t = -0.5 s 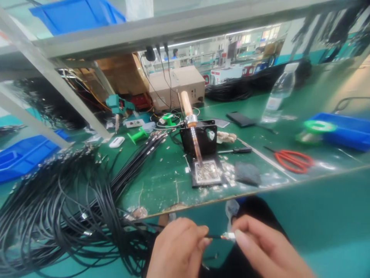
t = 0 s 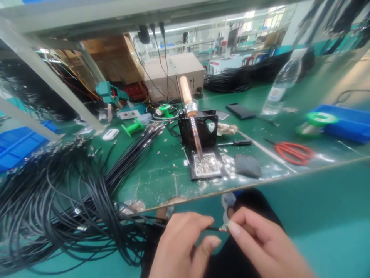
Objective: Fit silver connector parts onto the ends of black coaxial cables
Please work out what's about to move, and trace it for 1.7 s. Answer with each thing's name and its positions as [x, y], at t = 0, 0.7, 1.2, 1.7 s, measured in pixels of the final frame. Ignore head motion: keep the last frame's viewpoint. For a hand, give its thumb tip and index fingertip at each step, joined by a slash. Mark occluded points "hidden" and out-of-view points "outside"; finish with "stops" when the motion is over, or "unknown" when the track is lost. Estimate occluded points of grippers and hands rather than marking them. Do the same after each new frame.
small silver connector: [224, 227] [223, 230] [218, 232] [222, 232]
left hand: [216, 236]/[214, 225] [211, 227]/[216, 239] [210, 226]/[210, 240] [211, 236]/[214, 240]

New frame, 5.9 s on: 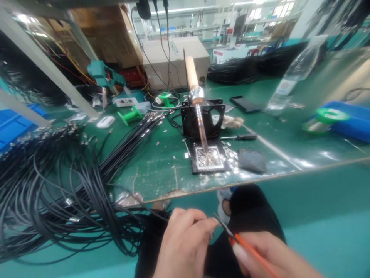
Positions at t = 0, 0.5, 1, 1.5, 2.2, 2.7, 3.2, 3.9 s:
black coaxial cable: [212, 222] [210, 223] [229, 219] [205, 222] stops
small silver connector: [218, 221] [220, 221] [238, 216] [220, 219] [217, 220] stops
left hand: [201, 228]/[217, 225] [207, 226]/[214, 230] [222, 219]/[232, 232] [213, 221]/[218, 228] [215, 218]/[216, 229] [210, 223]/[213, 229] [212, 221]/[216, 233] [213, 220]/[217, 232]

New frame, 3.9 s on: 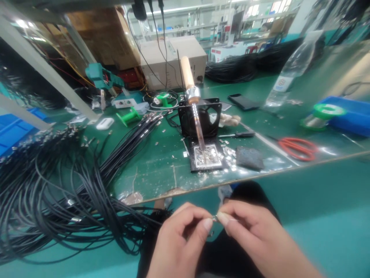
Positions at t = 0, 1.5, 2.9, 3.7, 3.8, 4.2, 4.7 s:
black coaxial cable: [203, 219] [199, 221] [198, 213] [197, 192] [197, 188] [196, 183] [196, 177]
small silver connector: [214, 219] [214, 220] [215, 213] [216, 191] [216, 187] [212, 182] [210, 178]
left hand: [211, 217]/[215, 229] [211, 218]/[211, 231] [214, 211]/[214, 219] [214, 188]/[214, 199] [214, 184]/[213, 195] [211, 176]/[211, 188] [211, 171]/[211, 181]
right hand: [217, 215]/[218, 231] [217, 214]/[218, 233] [216, 211]/[217, 224] [235, 192]/[233, 204] [230, 194]/[226, 200] [227, 188]/[222, 185] [220, 182]/[218, 184]

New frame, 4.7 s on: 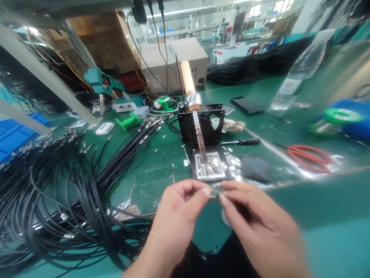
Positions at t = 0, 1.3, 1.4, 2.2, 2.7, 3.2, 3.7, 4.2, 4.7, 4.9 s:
black coaxial cable: [198, 192] [198, 193] [198, 192] [198, 189] [197, 184] [196, 181] stops
small silver connector: [213, 194] [213, 194] [213, 193] [213, 191] [211, 185] [210, 183] stops
left hand: [214, 186]/[214, 196] [216, 190]/[212, 200] [216, 191]/[212, 200] [215, 187]/[211, 195] [212, 181]/[208, 190] [212, 179]/[208, 187] stops
right hand: [225, 199]/[222, 202] [223, 203]/[220, 204] [223, 201]/[219, 203] [222, 195]/[218, 198] [220, 190]/[216, 192] [220, 187]/[215, 189] [219, 187]/[215, 188] [218, 187]/[214, 188] stops

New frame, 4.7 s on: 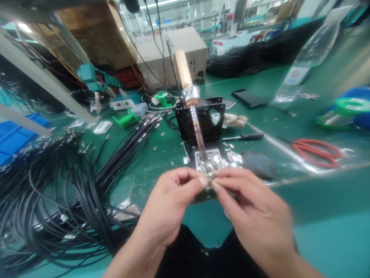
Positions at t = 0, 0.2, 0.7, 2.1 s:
right hand: [218, 185]/[213, 186] [218, 184]/[213, 185] [218, 178]/[216, 183] [212, 175]/[216, 183]

